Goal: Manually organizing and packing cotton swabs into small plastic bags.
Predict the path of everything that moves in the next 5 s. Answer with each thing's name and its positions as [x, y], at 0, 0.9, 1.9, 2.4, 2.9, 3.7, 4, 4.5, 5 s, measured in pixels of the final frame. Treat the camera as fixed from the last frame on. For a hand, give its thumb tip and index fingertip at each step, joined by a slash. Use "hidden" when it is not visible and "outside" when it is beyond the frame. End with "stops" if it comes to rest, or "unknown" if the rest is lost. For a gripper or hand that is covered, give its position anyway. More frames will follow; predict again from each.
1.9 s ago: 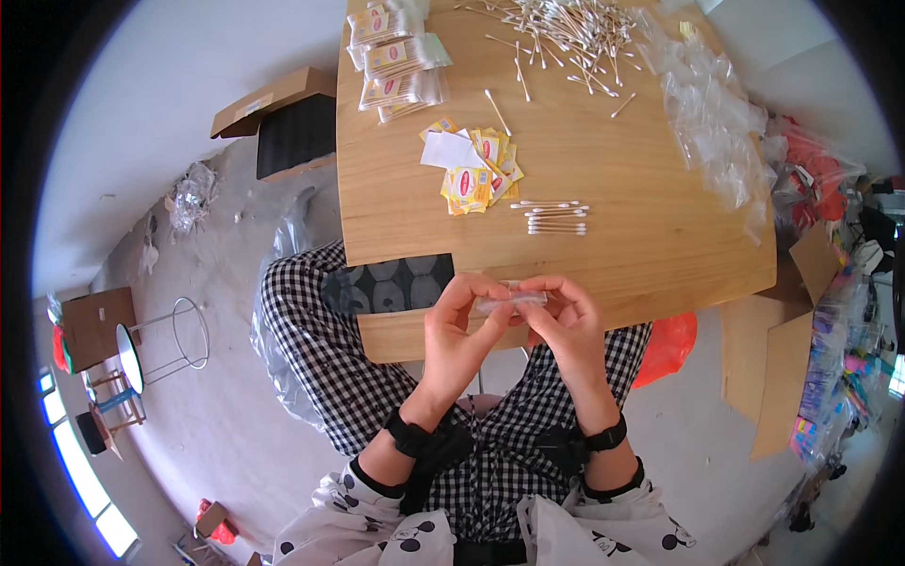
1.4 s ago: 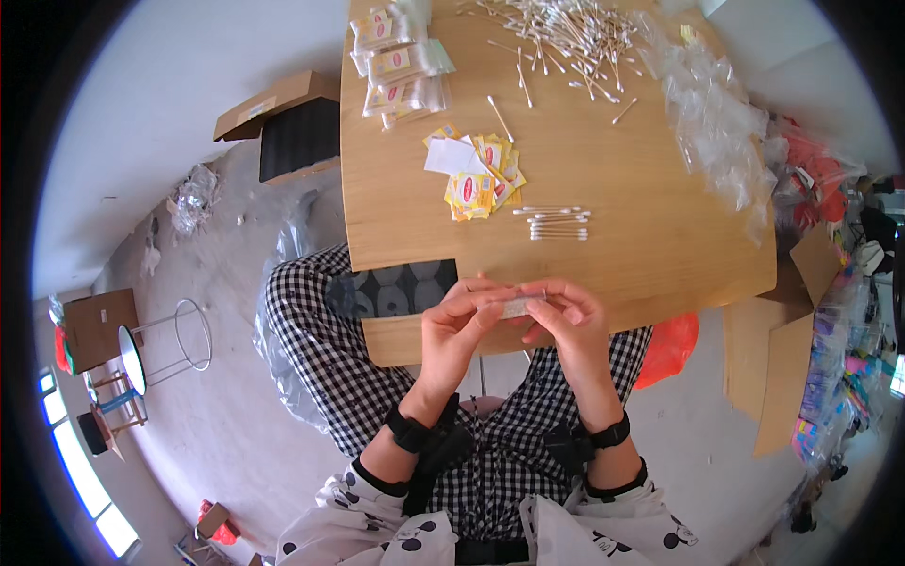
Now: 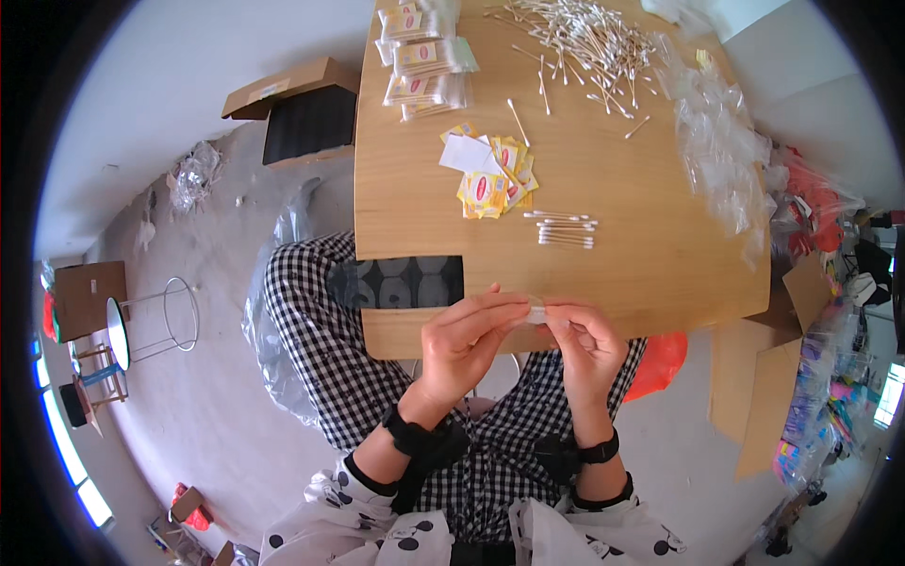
clear bag of cotton swabs with yellow label: [532, 313] [507, 382] [522, 374] [519, 376] [511, 370] [530, 358] [527, 355] [516, 373] [531, 376]
left hand: [510, 324]/[519, 314] [510, 415]/[482, 369] [510, 419]/[468, 344] [515, 431]/[471, 356] [508, 422]/[472, 391] [497, 403]/[491, 383] [494, 403]/[485, 379] [504, 414]/[484, 390] [512, 417]/[490, 391]
right hand: [553, 323]/[549, 321] [558, 342]/[542, 347] [606, 363]/[577, 373] [540, 354]/[518, 346] [508, 376]/[495, 378] [522, 366]/[503, 373] [526, 364]/[515, 362] [502, 392]/[481, 390] [514, 378]/[488, 375]

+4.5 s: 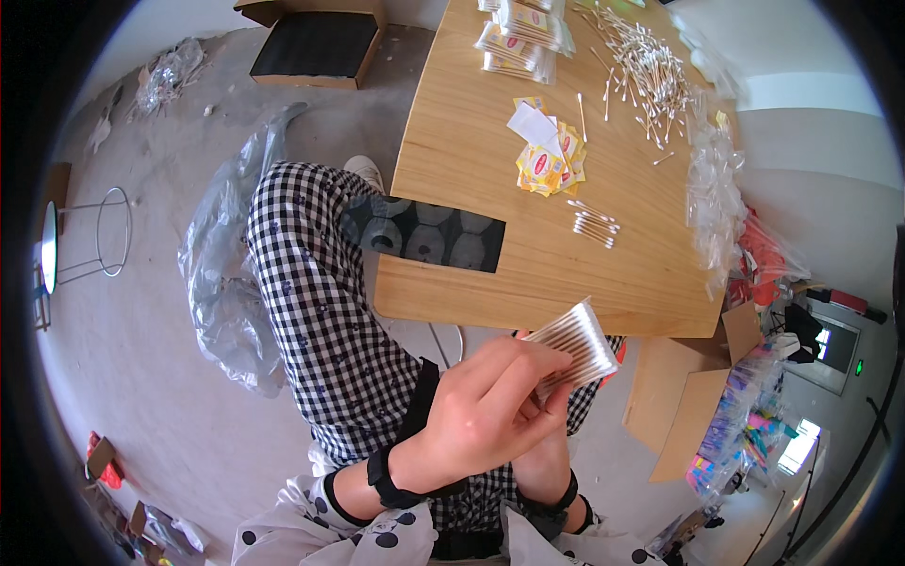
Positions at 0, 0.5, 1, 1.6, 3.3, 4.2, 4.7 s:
clear bag of cotton swabs with yellow label: [573, 348] [582, 353] [593, 346] [593, 354] [566, 334] [572, 359] [556, 330]
left hand: [560, 388]/[562, 361] [561, 392]/[577, 363] [562, 389]/[565, 358] [547, 376]/[542, 357] [534, 356]/[534, 337] [554, 382]/[564, 350] [530, 334]/[549, 301]
right hand: [542, 367]/[515, 363] [547, 354]/[519, 348] [574, 353]/[558, 355] [651, 360]/[624, 361] [610, 324]/[590, 329] [603, 356]/[596, 340] [590, 339]/[595, 332]

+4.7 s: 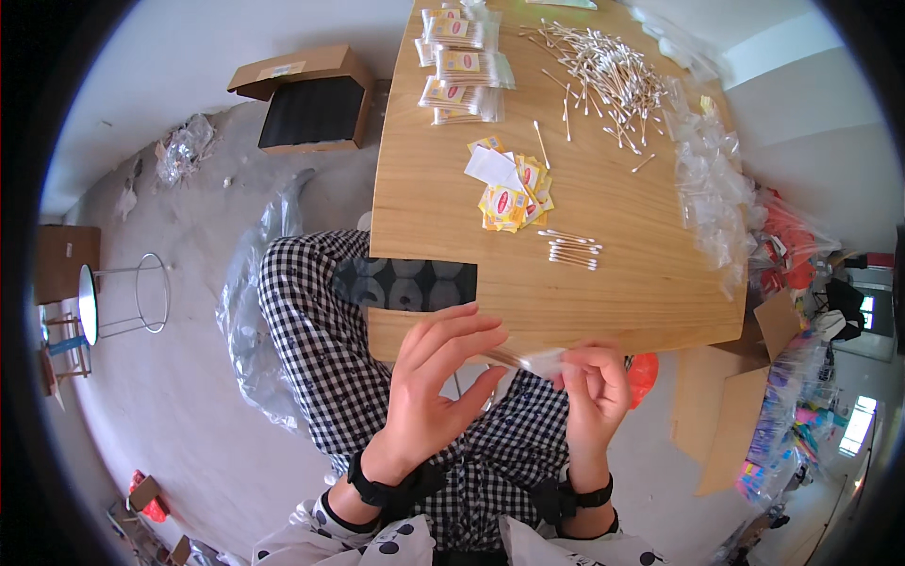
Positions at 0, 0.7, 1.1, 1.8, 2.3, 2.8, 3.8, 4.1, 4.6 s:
clear bag of cotton swabs with yellow label: [520, 362] [501, 331] [501, 331] [492, 343] [498, 347] [497, 346] [498, 336] [511, 335] [507, 341]
left hand: [495, 369]/[501, 336] [510, 347]/[519, 331] [502, 346]/[512, 334] [492, 341]/[492, 323] [500, 345]/[508, 327] [496, 352]/[502, 346] [494, 335]/[506, 324] [503, 340]/[514, 329] [500, 351]/[508, 341]
right hand: [562, 367]/[567, 359] [532, 339]/[534, 337] [534, 340]/[537, 340] [529, 340]/[527, 329] [531, 343]/[527, 330] [533, 352]/[529, 343] [535, 335]/[531, 325] [538, 338]/[534, 334] [529, 349]/[537, 347]

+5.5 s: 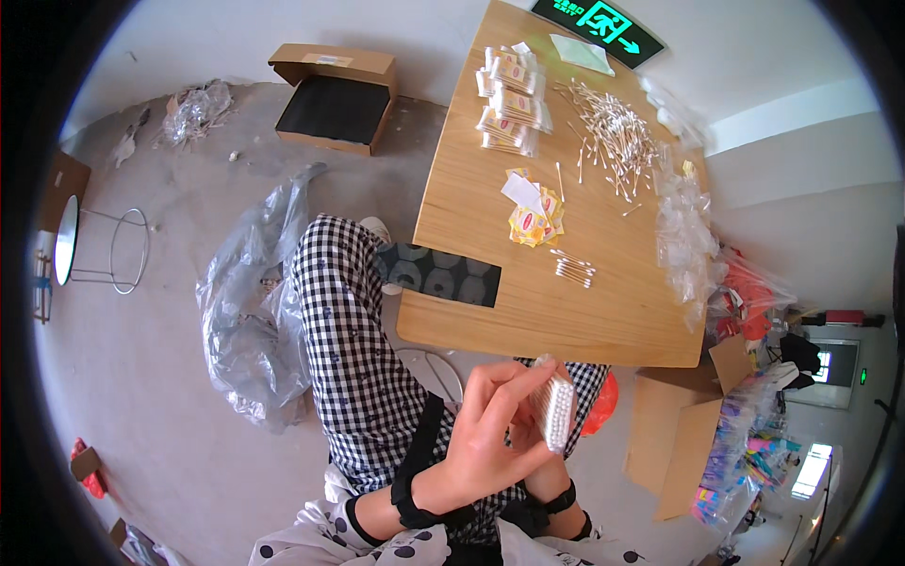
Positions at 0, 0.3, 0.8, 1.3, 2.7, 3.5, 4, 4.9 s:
clear bag of cotton swabs with yellow label: [557, 410] [551, 405] [562, 394] [609, 286] [533, 96] stops
white paper tissue: [581, 54] [581, 54] [581, 54] [581, 54] [581, 54] [561, 372] [534, 405] [515, 413]
left hand: [554, 432]/[550, 366] [556, 424]/[542, 362] [533, 422]/[546, 396] [454, 343]/[452, 300] [381, 282]/[383, 260] [512, 338]/[508, 228] [495, 395]/[488, 389] [492, 456]/[499, 446]
right hand: [538, 374]/[530, 376] [558, 363]/[541, 370] [590, 383]/[597, 375] [640, 287]/[639, 283] [546, 79]/[555, 67] [603, 362]/[615, 341] [554, 421]/[567, 409] [508, 458]/[519, 462]

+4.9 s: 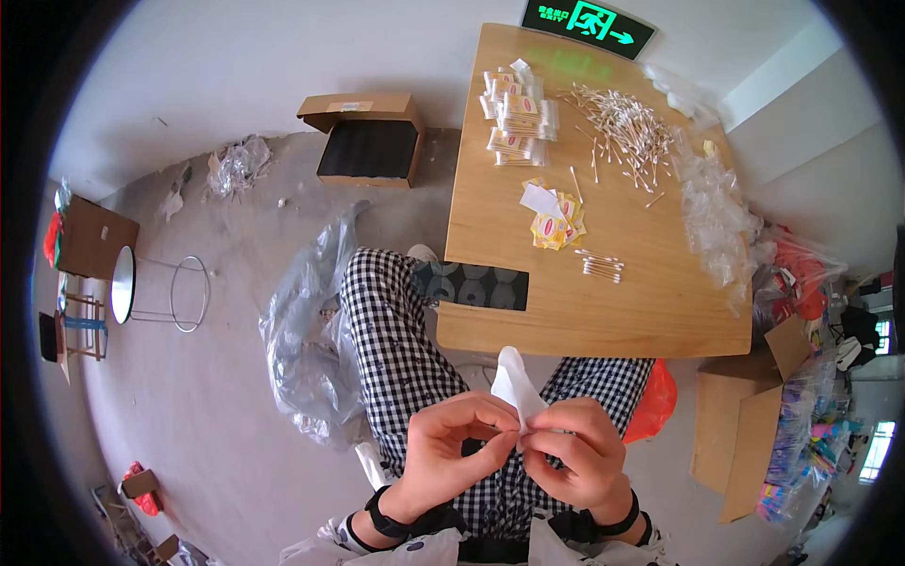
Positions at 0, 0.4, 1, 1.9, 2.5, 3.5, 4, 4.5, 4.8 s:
white paper tissue: [515, 388] [508, 385] [494, 371] [488, 375] [483, 374] [566, 413] [595, 410] [543, 522] [411, 437]
left hand: [510, 438]/[515, 427] [512, 433]/[516, 418] [515, 434]/[513, 423] [515, 431]/[514, 421] [516, 427]/[515, 416] [570, 460]/[566, 393] [553, 431]/[559, 418] [512, 529]/[508, 526] [407, 464]/[419, 452]
right hand: [529, 442]/[532, 441] [529, 431]/[538, 419] [530, 433]/[538, 423] [531, 430]/[539, 420] [532, 425]/[539, 417] [593, 365]/[578, 348] [627, 364]/[612, 371] [534, 522]/[529, 523] [660, 408]/[658, 411]

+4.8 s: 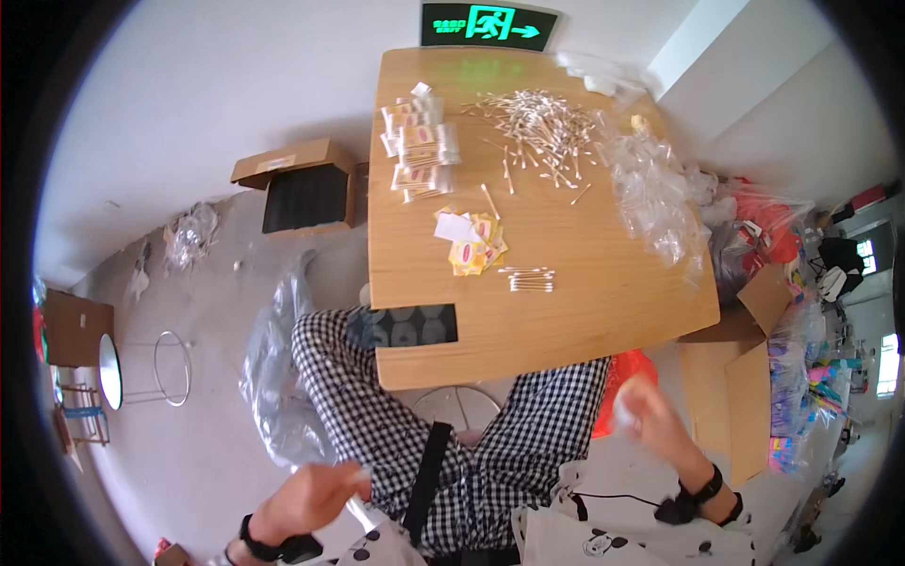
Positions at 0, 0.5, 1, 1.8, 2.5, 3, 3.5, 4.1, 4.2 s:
white paper tissue: [362, 478] [371, 392] [359, 354] [407, 379] [406, 442] [419, 429] hidden hidden hidden
torn piece of white tissue: [624, 413] [548, 210] [496, 67] [478, 65] stops
left hand: [370, 501]/[380, 489] [384, 384]/[381, 375] [363, 345]/[362, 353] [372, 382]/[371, 363] [372, 450]/[350, 398] [409, 429]/[402, 419] outside outside outside
right hand: [608, 408]/[608, 411] [563, 208]/[553, 203] [506, 97]/[503, 79] [443, 362]/[442, 355] [426, 438]/[418, 424] [439, 435]/[439, 399] outside outside outside

